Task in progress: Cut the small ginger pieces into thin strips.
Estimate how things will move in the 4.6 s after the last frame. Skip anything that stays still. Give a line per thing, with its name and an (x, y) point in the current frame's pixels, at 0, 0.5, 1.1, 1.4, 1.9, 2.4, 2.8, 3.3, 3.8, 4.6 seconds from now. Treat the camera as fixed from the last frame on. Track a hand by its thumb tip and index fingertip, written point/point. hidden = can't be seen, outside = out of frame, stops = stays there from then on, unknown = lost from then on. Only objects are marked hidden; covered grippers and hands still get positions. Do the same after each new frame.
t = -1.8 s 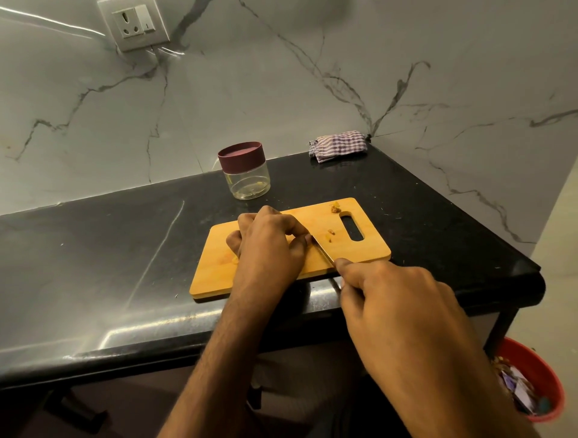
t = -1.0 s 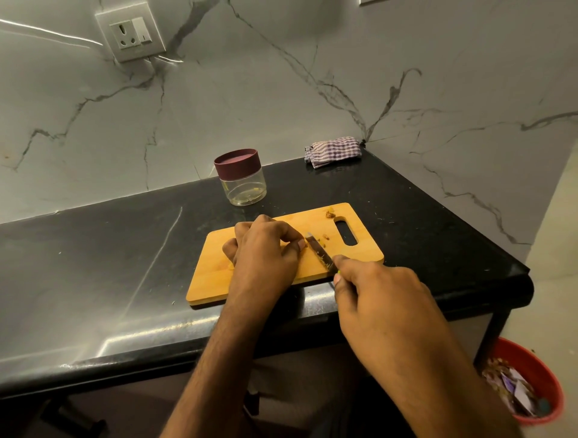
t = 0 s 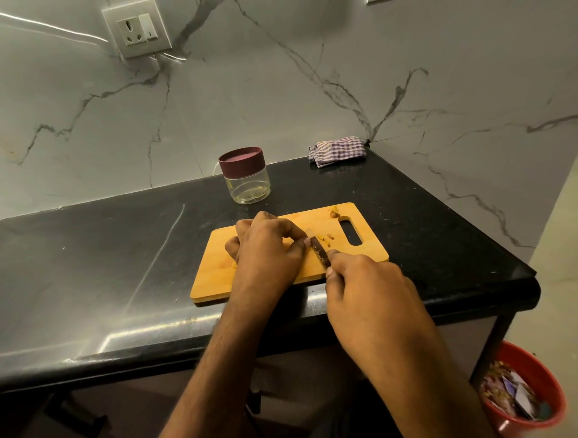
green-handled knife: (324, 260) (328, 261) (327, 262) (342, 252) (331, 262) (324, 256) (333, 270) (351, 272) (359, 257) (344, 262)
left hand: (310, 237)/(308, 235) (311, 239)/(309, 236) (311, 239)/(311, 235) (312, 239)/(311, 238) (312, 238)/(313, 236) (312, 239)/(313, 236) (307, 238)/(311, 235) (310, 236)/(320, 228) (311, 237)/(314, 232) (312, 237)/(310, 232)
right hand: (326, 258)/(319, 245) (328, 258)/(321, 238) (326, 268)/(323, 241) (341, 244)/(333, 223) (331, 260)/(325, 237) (327, 274)/(320, 241) (344, 273)/(352, 271) (359, 272)/(366, 276) (357, 260)/(350, 240) (341, 256)/(337, 245)

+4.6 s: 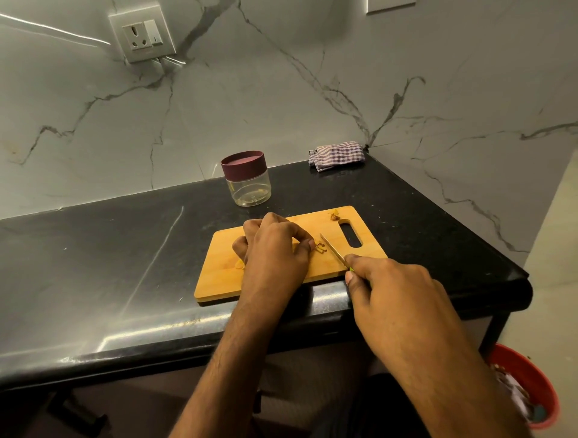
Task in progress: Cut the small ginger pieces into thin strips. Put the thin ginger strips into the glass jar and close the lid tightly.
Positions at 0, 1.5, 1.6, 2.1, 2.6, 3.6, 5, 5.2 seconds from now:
green-handled knife: (345, 263) (327, 216) (326, 210) (316, 191) (339, 186) (304, 210) (353, 247) (353, 247)
left hand: (313, 239)/(311, 235) (290, 224)/(292, 226) (298, 227)/(303, 226) (300, 212)/(309, 207) (290, 208)/(283, 189) (257, 232)/(235, 218) (232, 218)/(227, 203) (228, 200)/(221, 183)
right hand: (343, 258)/(338, 247) (329, 230)/(327, 201) (324, 221)/(324, 200) (302, 207)/(310, 192) (343, 196)/(342, 178) (313, 220)/(313, 204) (257, 219)/(249, 210) (245, 198)/(242, 192)

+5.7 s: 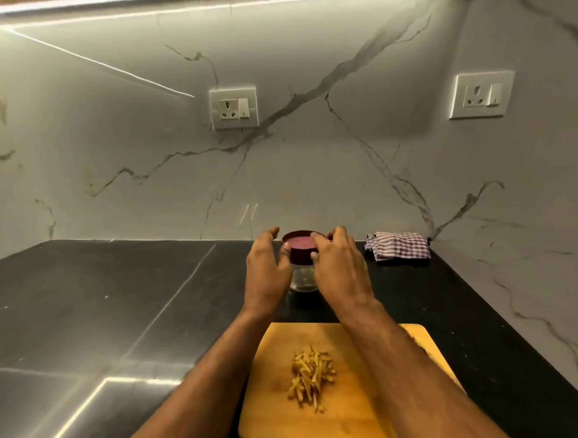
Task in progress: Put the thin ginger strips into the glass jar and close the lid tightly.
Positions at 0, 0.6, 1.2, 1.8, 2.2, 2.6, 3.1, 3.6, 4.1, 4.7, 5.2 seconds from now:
clear glass jar: (303, 275) (304, 278) (291, 270) (285, 277) (287, 283) (289, 277) (284, 283) (285, 275) stops
maroon jar lid: (302, 246) (308, 247) (305, 244) (305, 269) (307, 272) (310, 272) (308, 280) (326, 270) (336, 287) (339, 307) (345, 337)
left hand: (288, 244)/(277, 225) (316, 265)/(293, 236) (320, 274)/(290, 229) (312, 292)/(300, 235) (309, 292)/(300, 242) (313, 295)/(300, 238) (303, 302)/(303, 246) (305, 282)/(273, 246) (307, 282)/(269, 245) (309, 287)/(252, 248) (282, 330)/(238, 288)
right hand: (312, 253)/(313, 232) (315, 264)/(313, 249) (297, 257)/(320, 235) (304, 297)/(299, 232) (287, 267)/(311, 224) (299, 298)/(311, 236) (325, 302)/(286, 258) (312, 291)/(316, 234) (326, 294)/(344, 264) (318, 276)/(320, 269) (316, 340)/(308, 324)

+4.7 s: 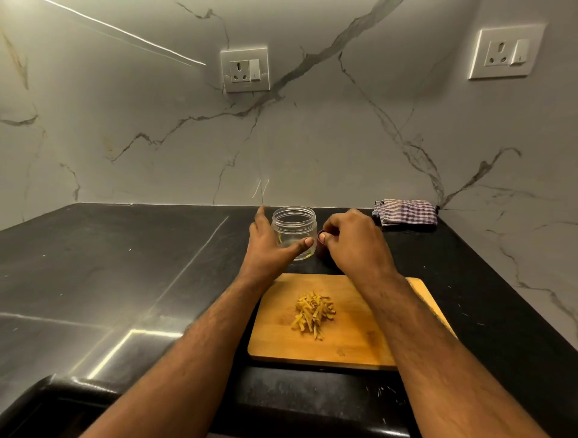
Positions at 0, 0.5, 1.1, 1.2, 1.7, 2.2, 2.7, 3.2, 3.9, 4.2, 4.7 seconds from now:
clear glass jar: (294, 233) (294, 233) (294, 233) (294, 233) (294, 233) (293, 233) (294, 227) (298, 230) (288, 242) (279, 249) (277, 247)
bunch of thin ginger strips: (312, 312) (312, 312) (305, 312) (301, 309) (301, 269) (299, 207) (294, 209) (304, 247) (293, 260) (282, 267) (279, 268)
left hand: (314, 242)/(262, 207) (287, 276)/(248, 239) (287, 275)/(259, 238) (289, 272)/(259, 237) (288, 245)/(258, 226) (317, 246)/(280, 209) (314, 248)/(295, 205) (310, 254)/(299, 207) (303, 269)/(283, 216) (292, 278)/(266, 221) (292, 276)/(262, 220)
right hand: (323, 231)/(325, 225) (318, 281)/(311, 269) (297, 320)/(284, 298) (298, 314)/(284, 304) (299, 265)/(289, 257) (297, 201)/(294, 193) (294, 202)/(289, 196) (299, 209)/(293, 202) (298, 234)/(297, 230) (320, 266)/(313, 258) (306, 295)/(300, 286)

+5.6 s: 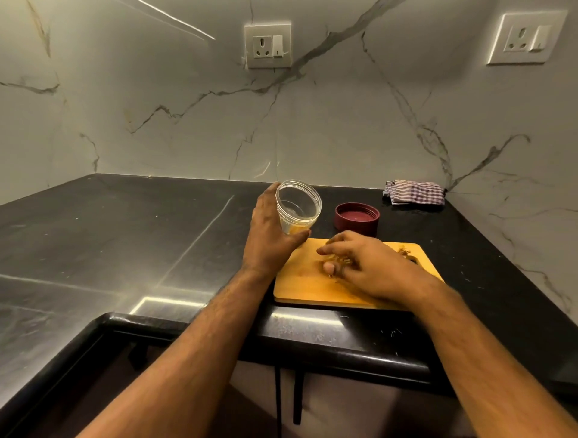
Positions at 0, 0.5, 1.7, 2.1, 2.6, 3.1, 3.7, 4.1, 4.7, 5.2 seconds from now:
clear glass jar: (297, 209) (298, 207) (310, 207) (311, 207) (309, 207) (310, 207) (312, 207) (318, 211) (306, 207) (311, 208)
bunch of thin ginger strips: (298, 229) (300, 229) (310, 227) (311, 226) (310, 226) (311, 227) (312, 228) (319, 231) (309, 226) (312, 227)
left hand: (311, 230)/(278, 184) (313, 229)/(282, 185) (323, 230)/(299, 184) (323, 230)/(300, 185) (322, 228)/(296, 184) (323, 230)/(296, 185) (324, 231)/(299, 185) (329, 238)/(308, 185) (320, 229)/(293, 186) (322, 230)/(296, 186)
right hand: (325, 264)/(313, 252) (329, 255)/(317, 252) (334, 242)/(326, 233) (339, 266)/(323, 255) (319, 276)/(303, 265) (333, 273)/(317, 267) (329, 254)/(318, 252) (328, 207)/(321, 198) (328, 255)/(314, 253) (339, 261)/(330, 257)

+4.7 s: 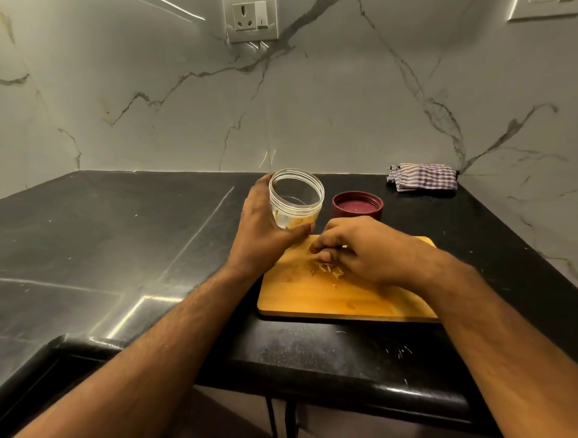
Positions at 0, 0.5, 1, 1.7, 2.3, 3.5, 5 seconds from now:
clear glass jar: (295, 200) (301, 200) (303, 200) (313, 204) (297, 199) (297, 199) (309, 201)
bunch of thin ginger strips: (301, 221) (305, 222) (306, 223) (312, 226) (299, 221) (298, 221) (308, 225)
left hand: (313, 225)/(280, 175) (316, 226)/(285, 175) (317, 225)/(287, 175) (326, 236)/(299, 173) (313, 224)/(281, 174) (313, 224)/(282, 174) (322, 230)/(293, 172)
right hand: (323, 256)/(306, 254) (334, 264)/(324, 259) (313, 283)/(302, 280) (332, 199)/(321, 188) (337, 250)/(313, 242) (348, 260)/(316, 266) (341, 199)/(330, 186)

